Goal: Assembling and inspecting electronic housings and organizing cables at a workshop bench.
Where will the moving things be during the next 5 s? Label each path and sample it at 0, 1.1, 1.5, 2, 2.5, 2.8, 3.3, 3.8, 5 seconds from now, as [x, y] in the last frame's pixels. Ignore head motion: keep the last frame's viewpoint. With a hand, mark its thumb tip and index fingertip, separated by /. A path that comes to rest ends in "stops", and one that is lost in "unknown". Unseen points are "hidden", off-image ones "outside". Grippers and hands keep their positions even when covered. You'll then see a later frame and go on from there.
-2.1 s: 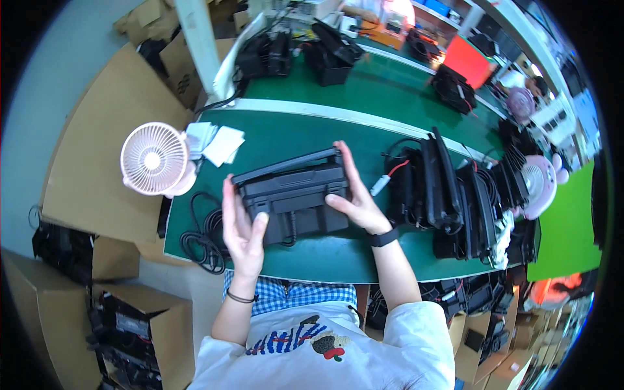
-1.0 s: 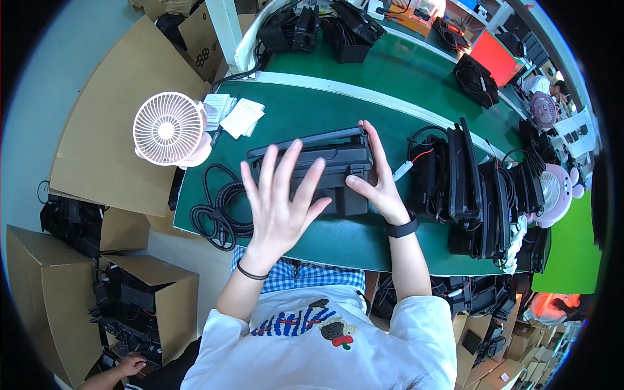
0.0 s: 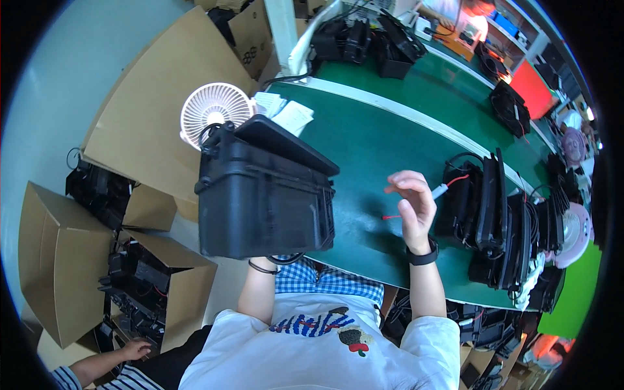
black plastic housing with solar panel: hidden [342, 190] [346, 173] [371, 174] [372, 175] [375, 165] [386, 162] [391, 165] [391, 165]
coiled black corrugated cable: [249, 218] [249, 218] [249, 218] [249, 218] [249, 218] [257, 217] [293, 215] [302, 218] [303, 204]
right hand: [397, 202]/[395, 184] [440, 186]/[429, 161] [417, 181]/[419, 159] [428, 172]/[437, 152] [429, 191]/[432, 169] [383, 194]/[381, 178] [380, 197]/[378, 190] [330, 225]/[334, 202] [324, 237]/[332, 222]

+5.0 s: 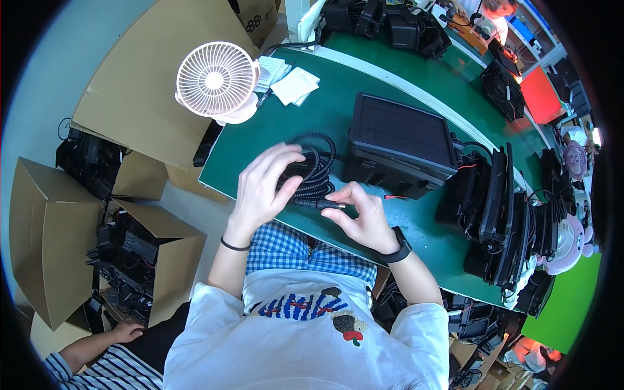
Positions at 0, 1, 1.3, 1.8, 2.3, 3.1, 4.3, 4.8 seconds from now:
black plastic housing with solar panel: [402, 144] [402, 144] [402, 144] [402, 144] [402, 144] [402, 144] [353, 169] [275, 190]
coiled black corrugated cable: [308, 175] [301, 165] [302, 162] [306, 170] [308, 169] [296, 170] [301, 155] [186, 254]
left hand: [305, 181]/[299, 163] [314, 205]/[315, 196] [315, 201]/[322, 186] [315, 207]/[323, 194] [317, 204]/[323, 191] [301, 200]/[300, 187] [333, 240]/[292, 177] [270, 250]/[255, 239]
right hand: [324, 213]/[333, 197] [328, 208]/[334, 209] [331, 208]/[339, 188] [332, 205]/[333, 208] [329, 212]/[339, 197] [397, 188]/[403, 182] [385, 204]/[420, 145] [301, 246]/[353, 181]

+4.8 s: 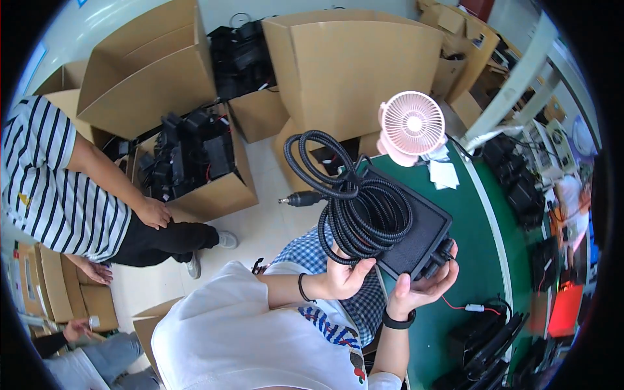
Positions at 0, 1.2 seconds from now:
black plastic housing with solar panel: [409, 226] [298, 231]
coiled black corrugated cable: [356, 207] [247, 238]
left hand: [368, 258]/[369, 242] [276, 244]/[277, 228]
right hand: [398, 272]/[455, 259] [308, 268]/[351, 262]

